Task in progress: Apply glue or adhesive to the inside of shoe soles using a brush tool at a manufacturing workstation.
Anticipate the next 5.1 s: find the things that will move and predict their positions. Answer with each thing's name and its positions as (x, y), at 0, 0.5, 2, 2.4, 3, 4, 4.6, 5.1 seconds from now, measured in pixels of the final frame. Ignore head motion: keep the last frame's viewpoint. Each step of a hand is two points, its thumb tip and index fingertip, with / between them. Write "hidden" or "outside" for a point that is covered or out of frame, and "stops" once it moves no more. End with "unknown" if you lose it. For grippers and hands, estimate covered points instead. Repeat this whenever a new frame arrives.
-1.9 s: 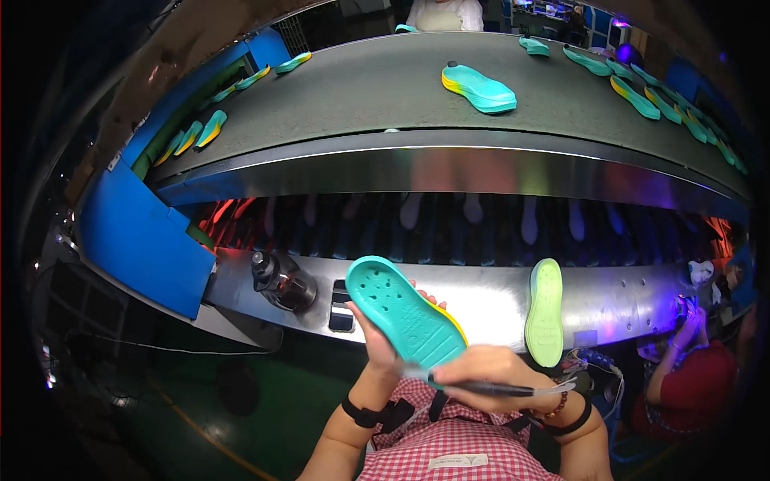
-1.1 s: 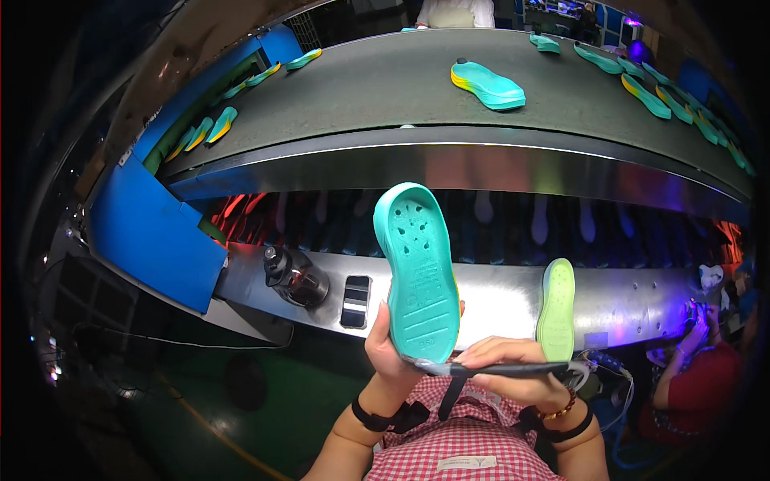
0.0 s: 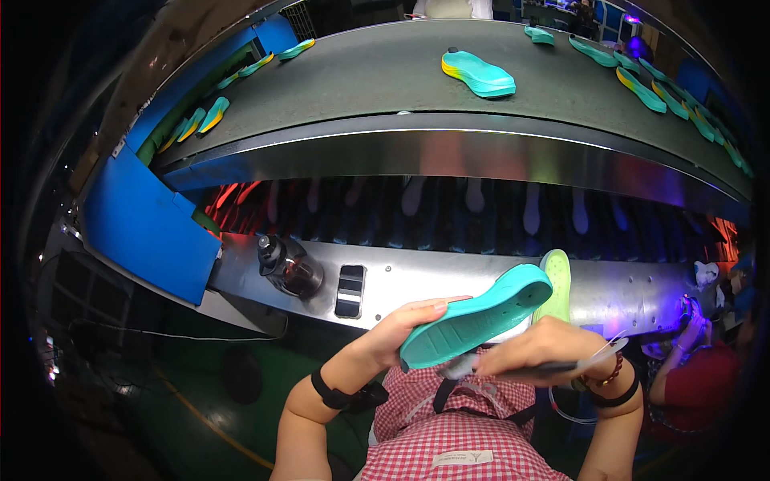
black-handled glue brush: (511, 368) (540, 351) (560, 300) (578, 307) (575, 303) (496, 350) (524, 336) (532, 371)
teal and yellow shoe sole: (476, 319) (465, 318) (403, 266) (252, 85) stops
teal and yellow shoe sole: (478, 73) (478, 73) (478, 73) (478, 73) (433, 126) (459, 307) (469, 315) (433, 298)
left hand: (448, 305)/(474, 303) (440, 308)/(461, 304) (365, 274)/(401, 264) (351, 75)/(358, 80) (400, 148)/(391, 132) (413, 292)/(463, 286) (415, 290)/(480, 287) (359, 290)/(436, 265)
right hand: (509, 376)/(484, 369) (528, 358)/(506, 350) (580, 301)/(572, 293) (597, 309)/(590, 301) (581, 313)/(584, 299) (489, 356)/(485, 339) (508, 356)/(500, 338) (517, 378)/(510, 361)

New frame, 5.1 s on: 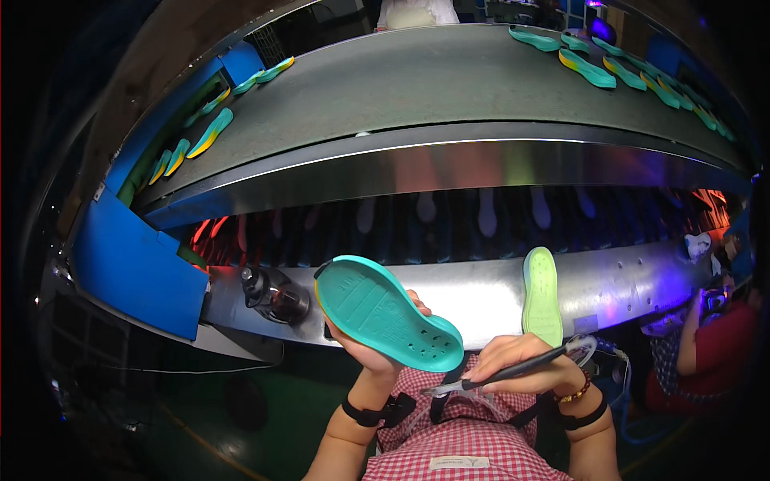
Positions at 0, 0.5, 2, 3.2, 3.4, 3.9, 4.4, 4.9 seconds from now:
black-handled glue brush: (499, 374) (482, 339) (500, 349) (489, 349) (476, 347) (479, 350) (487, 373) (517, 375)
teal and yellow shoe sole: (387, 315) (413, 274) (429, 327) (395, 296) (400, 287) (408, 279) (454, 307) (458, 344)
left hand: (324, 313)/(391, 282) (360, 312)/(416, 285) (384, 302)/(438, 294) (337, 303)/(403, 274) (358, 316)/(412, 279) (361, 303)/(411, 277) (402, 308)/(448, 304) (436, 333)/(458, 334)
right hand: (486, 382)/(474, 367) (485, 347)/(474, 336) (495, 360)/(488, 343) (489, 355)/(479, 339) (477, 352)/(468, 336) (471, 361)/(461, 343) (483, 389)/(470, 374) (512, 378)/(488, 374)

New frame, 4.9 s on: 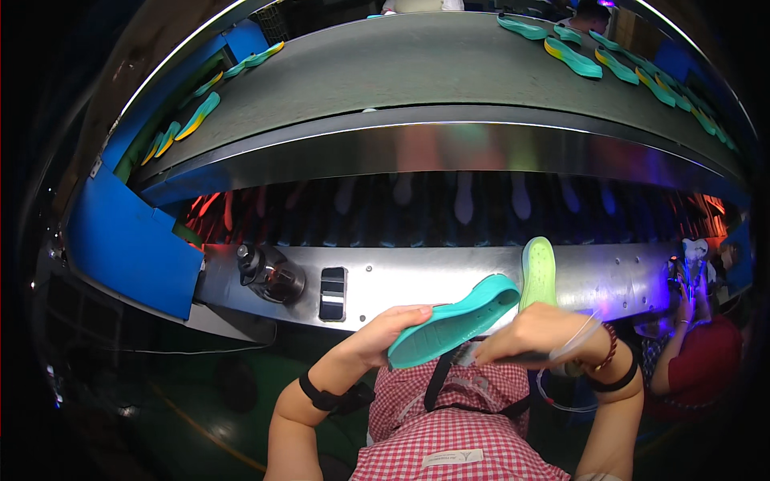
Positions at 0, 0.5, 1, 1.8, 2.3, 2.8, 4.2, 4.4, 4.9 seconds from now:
black-handled glue brush: (511, 357) (485, 315) (489, 305) (525, 327) (549, 302) (565, 298) (552, 293) stops
teal and yellow shoe sole: (455, 322) (453, 297) (448, 285) (421, 278) (213, 103) stops
left hand: (432, 311)/(454, 314) (416, 295)/(447, 292) (414, 290)/(444, 280) (390, 288)/(420, 273) (325, 112)/(335, 103) (383, 141)/(373, 124) (381, 151)/(369, 133) (388, 149)/(376, 131) (398, 143)/(388, 124)
right hand: (506, 360)/(482, 354) (483, 322)/(471, 309) (483, 308)/(476, 298) (536, 321)/(522, 314) (557, 298)/(550, 289) (566, 296)/(565, 289) (571, 47)/(576, 45) (572, 32)/(577, 29) (555, 52)/(562, 43)

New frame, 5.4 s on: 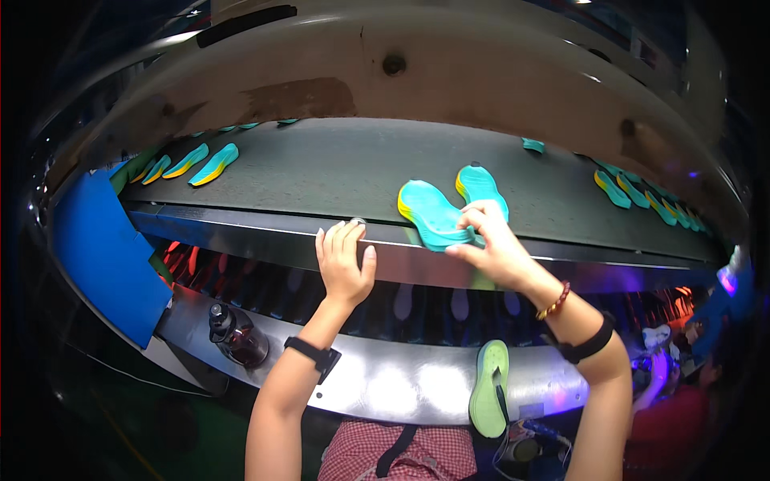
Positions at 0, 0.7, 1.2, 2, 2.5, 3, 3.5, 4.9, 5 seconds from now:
black-handled glue brush: (500, 397) (500, 392) (504, 387) (439, 399) (422, 385) (437, 424) (434, 447) (463, 454) (454, 454)
teal and yellow shoe sole: (434, 216) (325, 397) (329, 403) (398, 405) (399, 405) (384, 405) (381, 404) (430, 400) (436, 406)
teal and yellow shoe sole: (482, 191) (479, 217) stops
left hand: (371, 249)/(362, 229) (326, 410)/(338, 400) (329, 418)/(337, 401) (361, 385)/(407, 380) (353, 385)/(404, 379) (343, 382)/(393, 381) (335, 378)/(395, 377) (384, 402)/(415, 404) (394, 405)/(425, 406)
right hand: (452, 253)/(462, 229) (503, 395)/(489, 401) (512, 388)/(506, 387) (434, 400)/(431, 389) (413, 387)/(410, 376) (427, 431)/(419, 420) (422, 453)/(412, 440) (453, 464)/(440, 454) (447, 464)/(433, 455)

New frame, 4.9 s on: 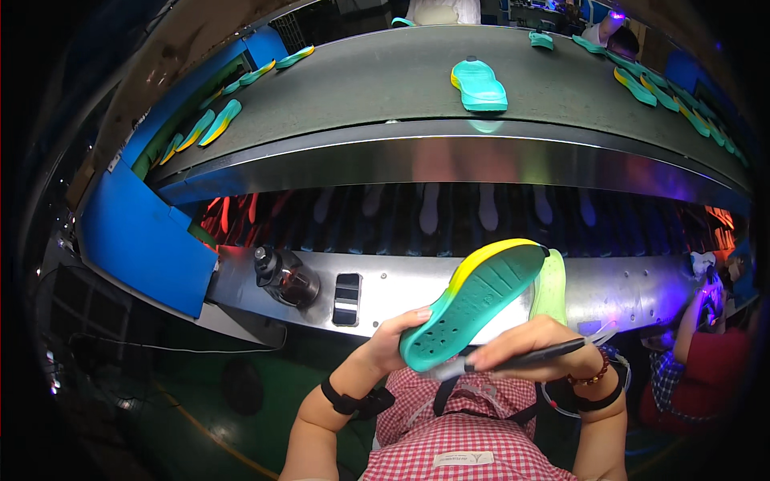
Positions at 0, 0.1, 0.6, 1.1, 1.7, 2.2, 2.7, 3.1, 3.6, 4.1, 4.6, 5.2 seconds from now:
black-handled glue brush: (505, 360) (495, 360) (518, 348) (498, 327) (479, 380) (502, 346) (489, 367) (505, 357) (522, 392) (544, 368) (525, 358) (530, 289)
teal and yellow shoe sole: (472, 304) (478, 310) (455, 324) (435, 325) (423, 312) (415, 295) (435, 269) (442, 270) (491, 330) (486, 322) (481, 314) (480, 310)
left hand: (422, 309)/(456, 310) (431, 310)/(466, 311) (407, 319)/(441, 320) (385, 288)/(451, 286) (363, 292)/(432, 272) (350, 289)/(415, 261) (384, 296)/(427, 262) (382, 293)/(428, 271) (456, 320)/(484, 311) unknown
right hand: (497, 376)/(482, 363) (490, 376)/(474, 364) (514, 365)/(500, 356) (489, 336)/(485, 323) (466, 387)/(454, 373) (503, 356)/(492, 343) (477, 377)/(468, 361) (495, 369)/(485, 355) (519, 396)/(493, 391) (545, 364)/(518, 368) (524, 369)/(508, 352) (524, 295)/(522, 281)

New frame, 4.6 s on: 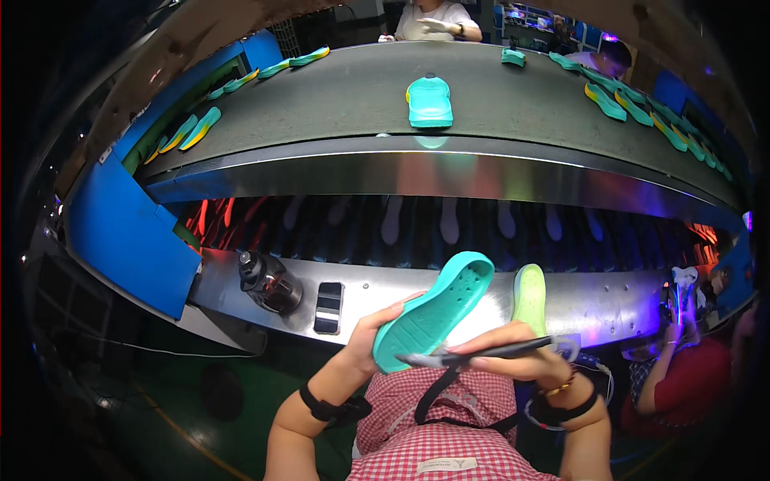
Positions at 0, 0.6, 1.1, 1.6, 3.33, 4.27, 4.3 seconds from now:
black-handled glue brush: (475, 355) (487, 294) (525, 330) (523, 328) (474, 361) (502, 371) (501, 359)
teal and yellow shoe sole: (434, 313) (436, 311) (253, 109) (241, 114) stops
teal and yellow shoe sole: (428, 102) (428, 102) (428, 102) (409, 106) (443, 334) (404, 310) (406, 308)
left hand: (405, 308)/(431, 299) (418, 310)/(439, 295) (239, 158)/(267, 133) (424, 127)/(415, 121) (399, 296)/(450, 295) (322, 295)/(403, 271) (323, 293)/(405, 270)
right hand: (475, 365)/(459, 348) (482, 299)/(479, 286) (534, 333)/(523, 322) (519, 335)/(521, 321) (462, 364)/(453, 348) (486, 381)/(478, 367) (491, 374)/(483, 359)

